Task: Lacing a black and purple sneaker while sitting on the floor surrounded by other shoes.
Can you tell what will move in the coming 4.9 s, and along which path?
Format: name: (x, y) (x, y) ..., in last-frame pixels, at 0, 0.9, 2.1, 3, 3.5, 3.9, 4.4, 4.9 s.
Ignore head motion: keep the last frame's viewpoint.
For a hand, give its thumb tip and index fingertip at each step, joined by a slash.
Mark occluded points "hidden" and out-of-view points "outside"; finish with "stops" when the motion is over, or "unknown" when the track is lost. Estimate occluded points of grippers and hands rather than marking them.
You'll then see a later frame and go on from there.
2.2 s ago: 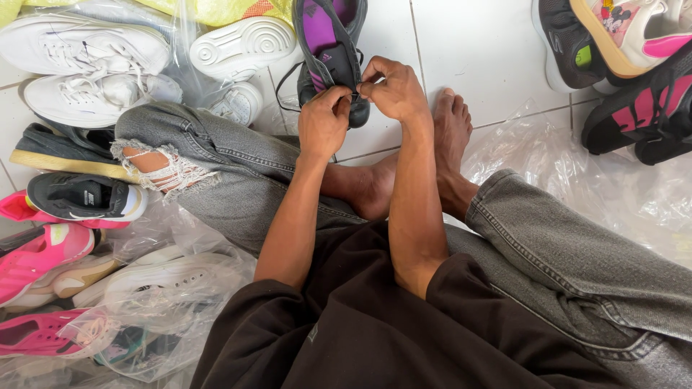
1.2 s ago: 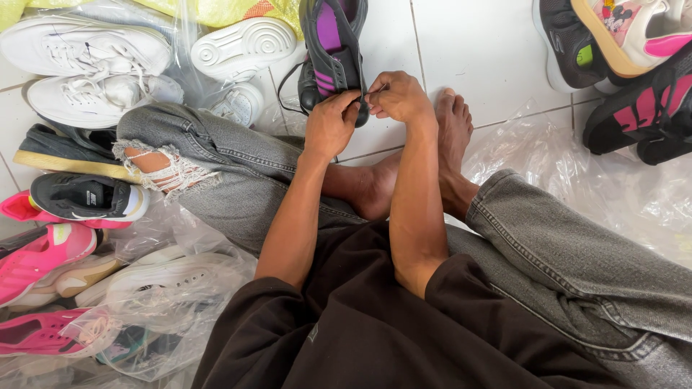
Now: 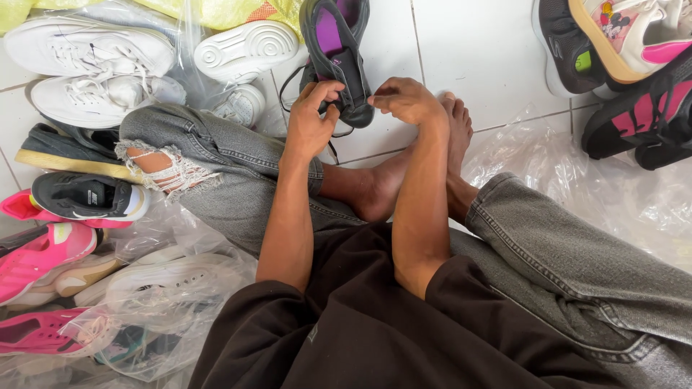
black shoelace: (353, 106) (362, 102) (361, 102) (375, 92) (365, 99) (371, 95) (376, 86) (376, 87)
left hand: (332, 106)/(342, 91) (334, 98)/(328, 108) (336, 98)/(331, 110) (333, 100)/(325, 116) (336, 101)/(331, 114) (335, 101)/(327, 115) (334, 101)/(325, 117) (337, 102)/(330, 115)
right hand: (374, 102)/(378, 98) (389, 100)/(382, 101) (367, 106)/(372, 111) (410, 59)/(406, 68) (366, 97)/(382, 102) (383, 93)/(386, 100) (396, 75)/(387, 83) (378, 74)/(388, 82)

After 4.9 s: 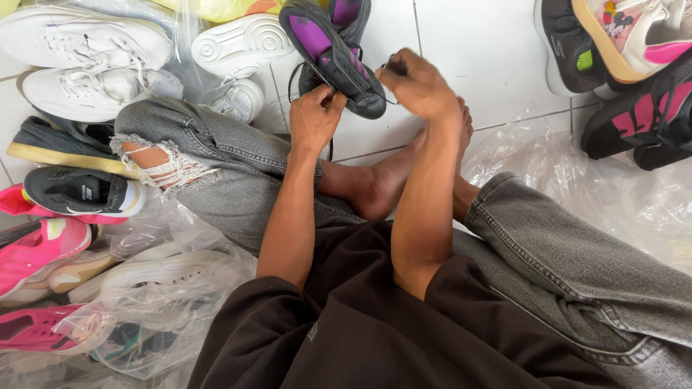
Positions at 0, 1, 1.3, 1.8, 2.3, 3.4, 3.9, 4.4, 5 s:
black shoelace: (378, 81) (371, 83) (370, 83) (371, 87) (366, 107) (375, 97) (378, 85) stops
left hand: (338, 96)/(331, 109) (334, 96)/(320, 113) (334, 95)/(323, 112) (340, 96)/(331, 112) (338, 103)/(338, 120) (350, 97)/(332, 118) (356, 118)/(355, 121) (354, 113)/(354, 116) (352, 110)/(358, 120)
right hand: (381, 68)/(390, 77) (385, 81)/(382, 91) (392, 71)/(390, 81) (391, 66)/(389, 80) (379, 61)/(383, 73) (385, 62)/(399, 72) (382, 96)/(395, 99) (381, 97)/(392, 99) (386, 100)/(392, 99)

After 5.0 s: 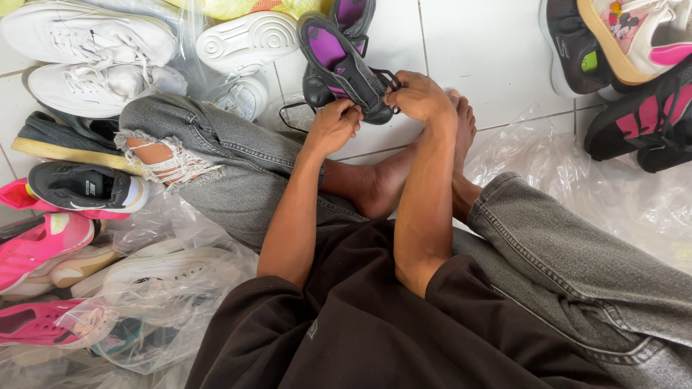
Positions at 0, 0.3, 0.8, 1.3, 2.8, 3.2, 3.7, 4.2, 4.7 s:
black and purple sneaker: (343, 68) (342, 68) (349, 69) (360, 69) (333, 67) (330, 69) (333, 69) stops
black shoelace: (383, 86) (381, 86) (385, 85) (375, 80) (367, 81) (366, 84) (369, 86) (383, 94) (382, 64)
left hand: (356, 110)/(362, 120) (356, 108)/(360, 121) (367, 101)/(354, 122) (358, 98)/(349, 120) (338, 105)/(336, 121) (341, 105)/(337, 121) (339, 104)/(338, 122) (345, 99)/(345, 118) (357, 93)/(326, 126)
right hand: (390, 100)/(396, 99) (394, 99)/(392, 104) (389, 98)/(389, 100) (382, 96)/(383, 98) (365, 98)/(372, 96) (365, 105)/(373, 105) (372, 108)/(376, 107) (384, 60)/(393, 73) (407, 52)/(403, 52)

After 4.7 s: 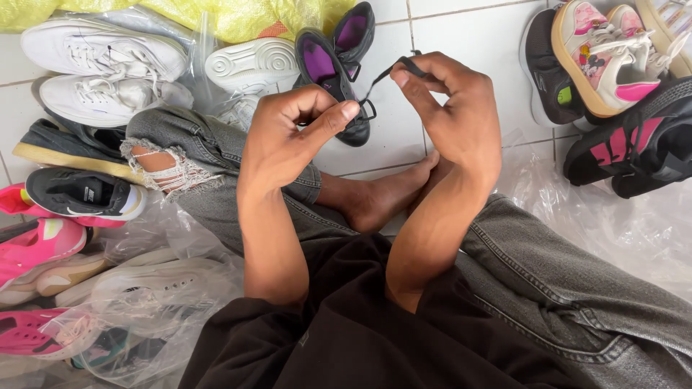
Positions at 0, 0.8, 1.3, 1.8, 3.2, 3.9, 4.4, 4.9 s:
black shoelace: (374, 84) (359, 102) (366, 90) (362, 95) (363, 88) (362, 94) (364, 97) (359, 93)
left hand: (352, 108)/(324, 135) (321, 76)/(318, 114) (340, 70)/(351, 58) (359, 76)/(364, 69) (366, 90)/(371, 93) (352, 77)/(362, 69) (360, 84)/(370, 77) (348, 79)/(355, 66)
right hand: (396, 75)/(393, 75) (381, 105)/(376, 104) (388, 90)/(364, 77) (375, 103)/(350, 107) (369, 56)/(375, 34) (361, 69)/(362, 54) (360, 71)/(360, 54) (363, 76)/(346, 74)

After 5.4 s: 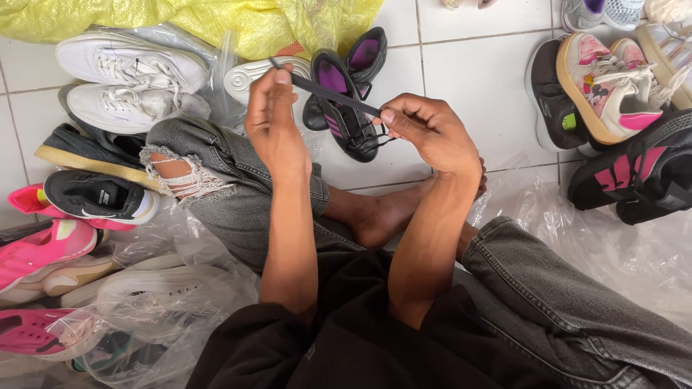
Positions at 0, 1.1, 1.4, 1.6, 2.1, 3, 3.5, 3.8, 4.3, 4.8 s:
black shoelace: (346, 102) (362, 111) (355, 114) (359, 125) (355, 123) (355, 128) (364, 130) (368, 126) (373, 119) (373, 123)
left hand: (289, 81)/(288, 74) (327, 92)/(339, 90) (302, 93)/(312, 94) (335, 114)/(334, 95) (325, 106)/(332, 102) (349, 136)/(357, 128) (357, 135)/(359, 133) (361, 139)/(368, 133) (367, 138)/(376, 122) (370, 141)/(373, 141)
right hand: (384, 113)/(379, 122) (378, 114)/(375, 128) (370, 120)/(369, 133) (368, 124)/(366, 135) (359, 126)/(356, 136) (362, 126)/(358, 127) (374, 137)/(364, 137) (379, 127)/(371, 125) (386, 120)/(377, 123) (390, 121)/(382, 126)

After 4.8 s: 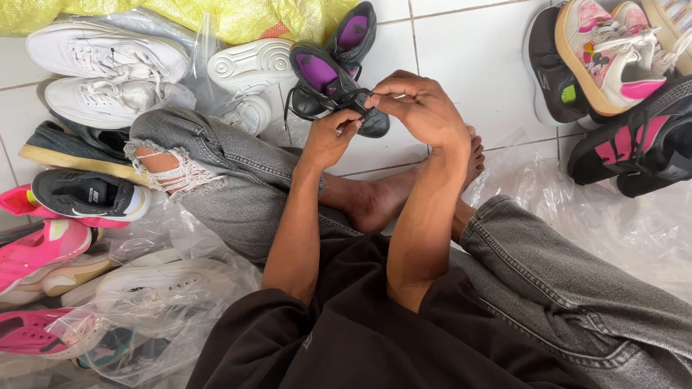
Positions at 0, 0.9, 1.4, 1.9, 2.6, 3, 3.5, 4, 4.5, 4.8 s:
black shoelace: (360, 103) (359, 108) (362, 97) (350, 105) (359, 82) (350, 110) (360, 108) (345, 117) (330, 115) (325, 128)
left hand: (358, 122)/(362, 122) (352, 134)/(349, 140) (351, 121)/(353, 122) (344, 116)/(346, 114) (323, 109)/(326, 112) (329, 107)/(338, 101) (351, 119)/(355, 122) (334, 109)/(341, 109) (323, 106)/(331, 104) (320, 104)/(325, 104)
right hand: (375, 99)/(368, 105) (379, 97)/(371, 102) (383, 82)/(380, 82) (360, 83)/(365, 91) (397, 81)/(386, 66) (373, 79)/(370, 76) (375, 73)/(371, 71) (369, 99)/(351, 99) (326, 142)/(318, 143) (333, 113)/(331, 112)

